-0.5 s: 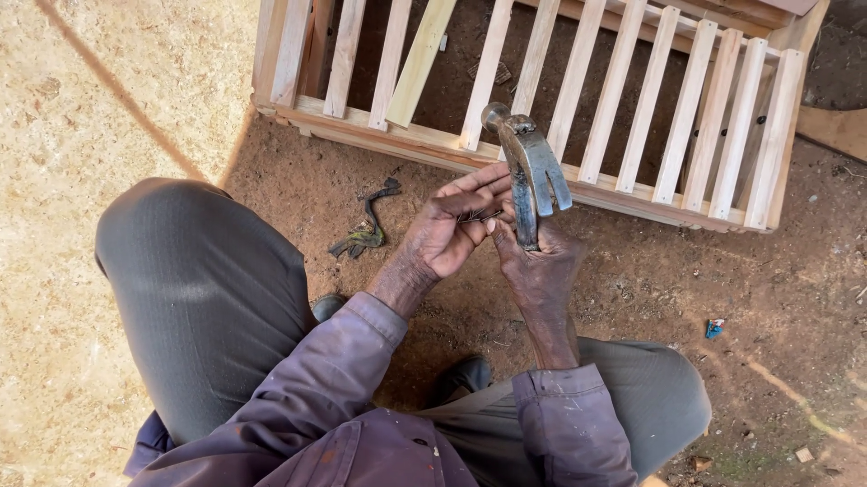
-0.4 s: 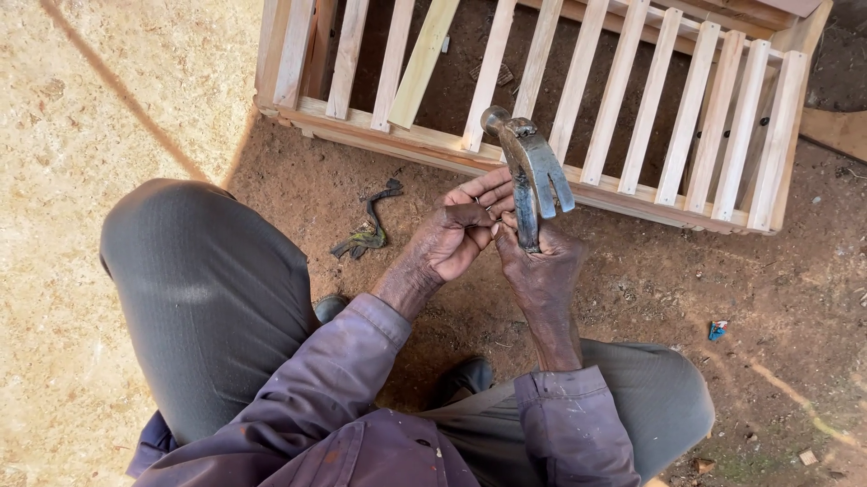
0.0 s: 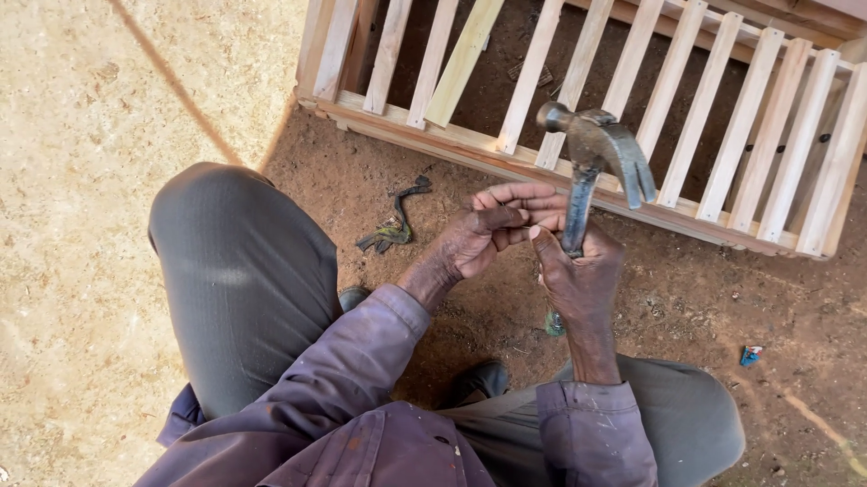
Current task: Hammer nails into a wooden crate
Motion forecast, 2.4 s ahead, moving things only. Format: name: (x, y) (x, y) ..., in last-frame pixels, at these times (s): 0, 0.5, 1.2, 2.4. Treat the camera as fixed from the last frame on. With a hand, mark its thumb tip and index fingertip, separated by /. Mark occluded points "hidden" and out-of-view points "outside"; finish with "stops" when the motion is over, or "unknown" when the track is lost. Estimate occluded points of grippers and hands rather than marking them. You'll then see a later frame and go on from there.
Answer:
metal claw hammer: (581, 200) (589, 183) (501, 119) (512, 138)
yellowish wooden slat: (465, 58) (465, 58) (475, 40) (491, 61)
left hand: (526, 219)/(551, 190) (526, 234)/(532, 224) (397, 128)/(401, 129) (463, 127)/(468, 123)
right hand: (534, 221)/(532, 223) (534, 209)/(547, 203) (452, 129)/(463, 136) (467, 140)/(466, 158)

